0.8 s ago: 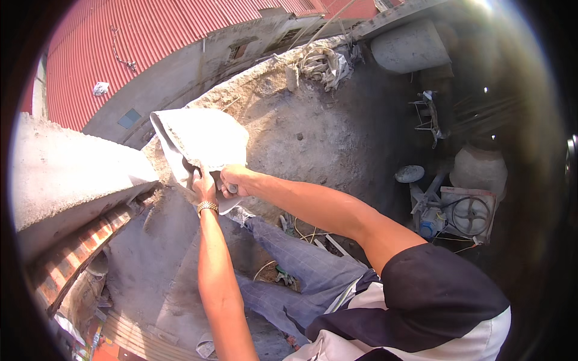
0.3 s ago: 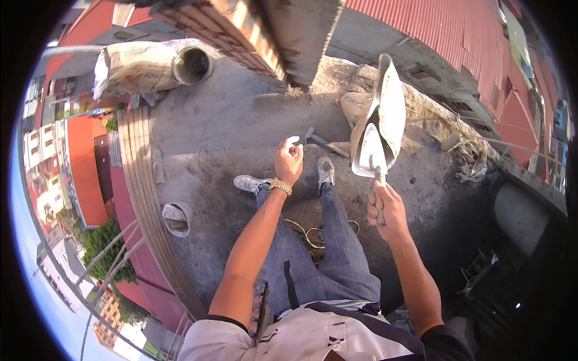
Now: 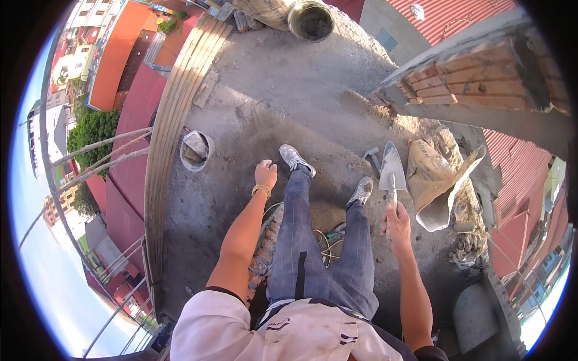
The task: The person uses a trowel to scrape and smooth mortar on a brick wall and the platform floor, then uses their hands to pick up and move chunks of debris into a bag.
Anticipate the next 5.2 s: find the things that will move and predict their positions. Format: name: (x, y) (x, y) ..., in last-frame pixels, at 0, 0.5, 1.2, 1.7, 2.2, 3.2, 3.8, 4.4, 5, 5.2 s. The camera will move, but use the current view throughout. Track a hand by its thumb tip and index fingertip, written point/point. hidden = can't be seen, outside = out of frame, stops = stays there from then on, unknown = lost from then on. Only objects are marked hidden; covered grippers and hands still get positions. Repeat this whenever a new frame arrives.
steel masonry trowel: (392, 173) (323, 100) (272, 47) (284, 88) (296, 93) (291, 95) (385, 136) (445, 227) (354, 105) (381, 77)
left hand: (278, 164)/(273, 160) (268, 165)/(258, 166) (300, 112)/(277, 110) (278, 102)/(264, 105) (287, 97)/(279, 95) (258, 113)/(257, 115) (223, 185)/(220, 189) (226, 186)/(225, 190) (266, 158)/(262, 158) (277, 147)/(275, 148)
right hand: (392, 204)/(388, 209) (328, 119)/(334, 114) (272, 50)/(270, 47) (299, 74)/(291, 76) (317, 95)/(309, 89) (302, 105)/(302, 113) (389, 169)/(378, 172) (452, 240)/(446, 248) (366, 123)/(373, 123) (372, 91)/(381, 88)

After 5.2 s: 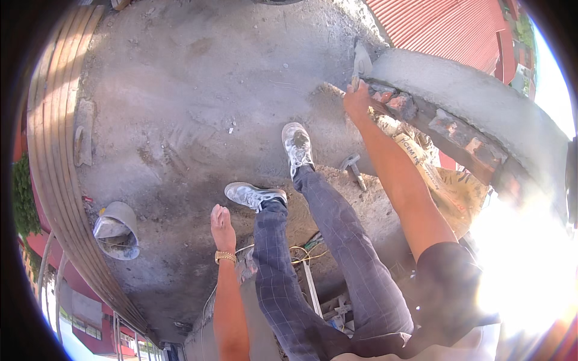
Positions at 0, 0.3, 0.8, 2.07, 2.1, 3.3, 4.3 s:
steel masonry trowel: (360, 63) (294, 56) (195, 86) (244, 207) (254, 218) (406, 289) (374, 302)
tan woven cement bag: (444, 187) (444, 187) (444, 187) (444, 187) (444, 187) (438, 189) (444, 239)
left hand: (222, 213)/(216, 208) (211, 194)/(201, 192) (183, 134)/(169, 134) (228, 254)/(199, 215) (231, 278)/(195, 233) (410, 197)/(408, 207) (443, 239)/(445, 245)
right hand: (346, 86)/(357, 78) (303, 91)/(307, 74) (238, 94)/(222, 86) (283, 240)/(269, 246) (297, 251)/(280, 256) (398, 301)/(398, 299) (375, 305)/(371, 306)

